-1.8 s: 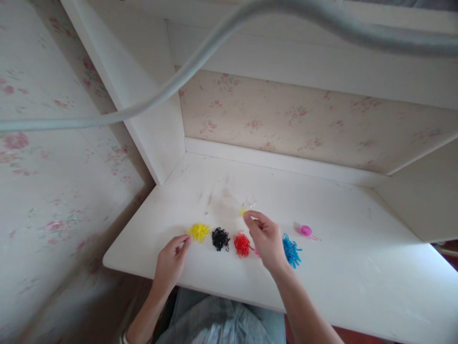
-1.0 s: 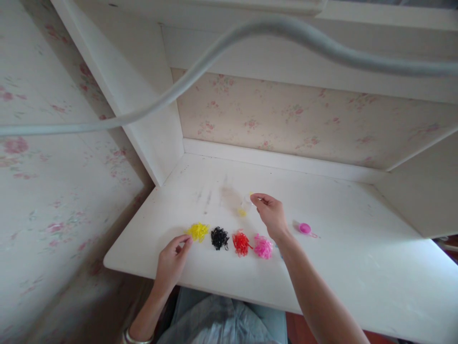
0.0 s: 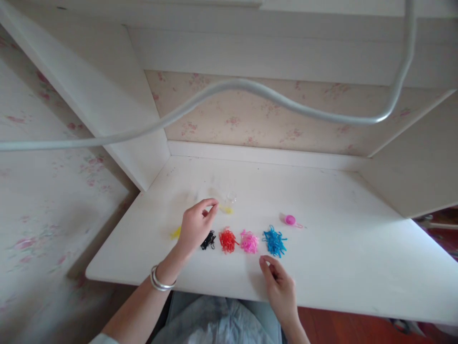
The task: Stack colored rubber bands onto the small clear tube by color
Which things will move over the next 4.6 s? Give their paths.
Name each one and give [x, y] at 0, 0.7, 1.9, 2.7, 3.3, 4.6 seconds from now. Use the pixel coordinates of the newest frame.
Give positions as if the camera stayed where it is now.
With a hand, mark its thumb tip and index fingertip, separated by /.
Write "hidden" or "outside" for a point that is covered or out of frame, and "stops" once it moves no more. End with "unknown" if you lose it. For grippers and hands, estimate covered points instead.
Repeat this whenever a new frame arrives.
yellow rubber band: hidden hidden hidden [219, 200] [234, 192] hidden
yellow rubber band: hidden hidden hidden hidden [163, 236] [212, 201]
left hand: [218, 207]/[218, 204] [216, 202]/[217, 199] [172, 243]/[174, 239] [166, 241]/[167, 240] [159, 236]/[160, 237] [210, 204]/[212, 203]
right hand: [261, 260]/[259, 260] [257, 260]/[253, 259] [196, 225]/[195, 227] [223, 200]/[222, 201] [238, 194]/[236, 190] [232, 258]/[224, 256]

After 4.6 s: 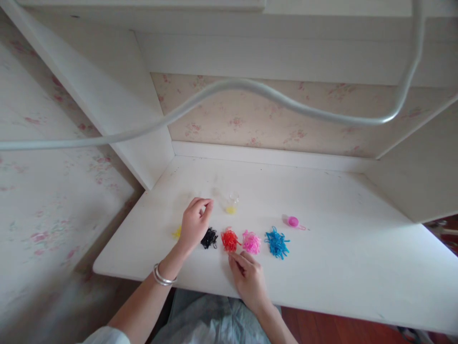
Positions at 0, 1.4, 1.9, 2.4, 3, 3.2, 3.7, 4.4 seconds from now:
yellow rubber band: hidden [188, 232] [200, 220] [234, 195] [231, 202] hidden hidden hidden
yellow rubber band: hidden hidden hidden hidden hidden [180, 222] [214, 203] [233, 196]
left hand: [212, 204]/[214, 203] [171, 242]/[172, 240] [170, 242]/[173, 241] [171, 243]/[173, 240] [182, 234]/[184, 234] [180, 225]/[181, 225] [209, 206]/[210, 208] [231, 194]/[231, 199]
right hand: [234, 258]/[226, 256] [192, 232]/[192, 241] [203, 221]/[203, 222] [236, 196]/[237, 196] [232, 206]/[230, 206] [204, 245]/[202, 245] [199, 257]/[195, 256] [207, 263]/[206, 269]

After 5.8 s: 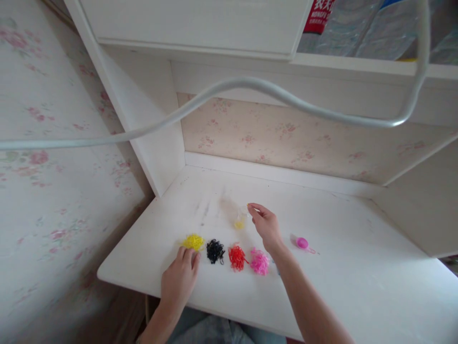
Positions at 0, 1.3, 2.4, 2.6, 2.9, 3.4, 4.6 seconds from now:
left hand: [198, 255]/[194, 255] [192, 249]/[191, 247] [246, 207]/[248, 207] [246, 208]/[249, 209] [244, 207]/[246, 208] [193, 255]/[193, 250] [185, 252]/[185, 252]
right hand: [250, 206]/[248, 206] [231, 278]/[226, 281] [239, 283]/[232, 284] [240, 283]/[232, 283] [240, 283]/[232, 283] [223, 278]/[216, 280] [206, 255]/[203, 257]

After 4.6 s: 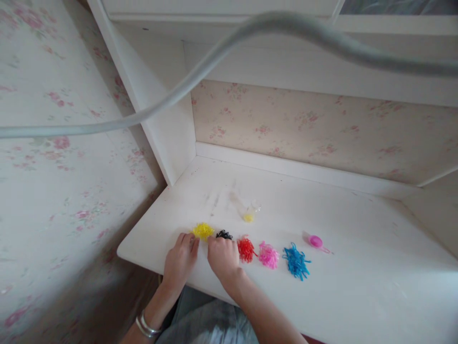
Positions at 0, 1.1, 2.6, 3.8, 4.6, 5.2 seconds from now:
left hand: [195, 240]/[195, 240] [190, 241]/[191, 239] [190, 244]/[195, 235] [194, 244]/[197, 238] [207, 240]/[211, 231] [254, 205]/[255, 203]
right hand: [216, 244]/[212, 246] [224, 245]/[223, 246] [222, 247]/[222, 250] [261, 202]/[259, 201] [251, 250]/[247, 250] [249, 268]/[243, 268]

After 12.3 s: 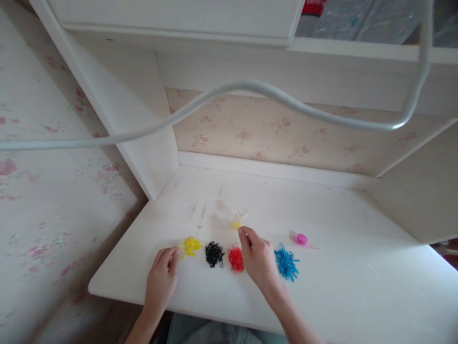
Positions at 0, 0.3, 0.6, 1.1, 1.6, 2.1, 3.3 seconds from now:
yellow rubber band: [237, 227] [250, 206] [243, 210] hidden hidden hidden hidden
yellow rubber band: hidden [179, 248] [178, 249] [193, 254] [207, 258] [240, 211] hidden
left hand: [178, 253]/[179, 250] [175, 254]/[177, 251] [174, 254]/[174, 251] [190, 262]/[190, 253] [205, 266]/[204, 257] [239, 214]/[239, 210] [184, 264]/[183, 259]
right hand: [242, 233]/[237, 233] [254, 209]/[250, 208] [250, 212]/[246, 211] [208, 259]/[203, 252] [212, 260]/[206, 263] [258, 280]/[251, 272] [257, 213]/[252, 208]

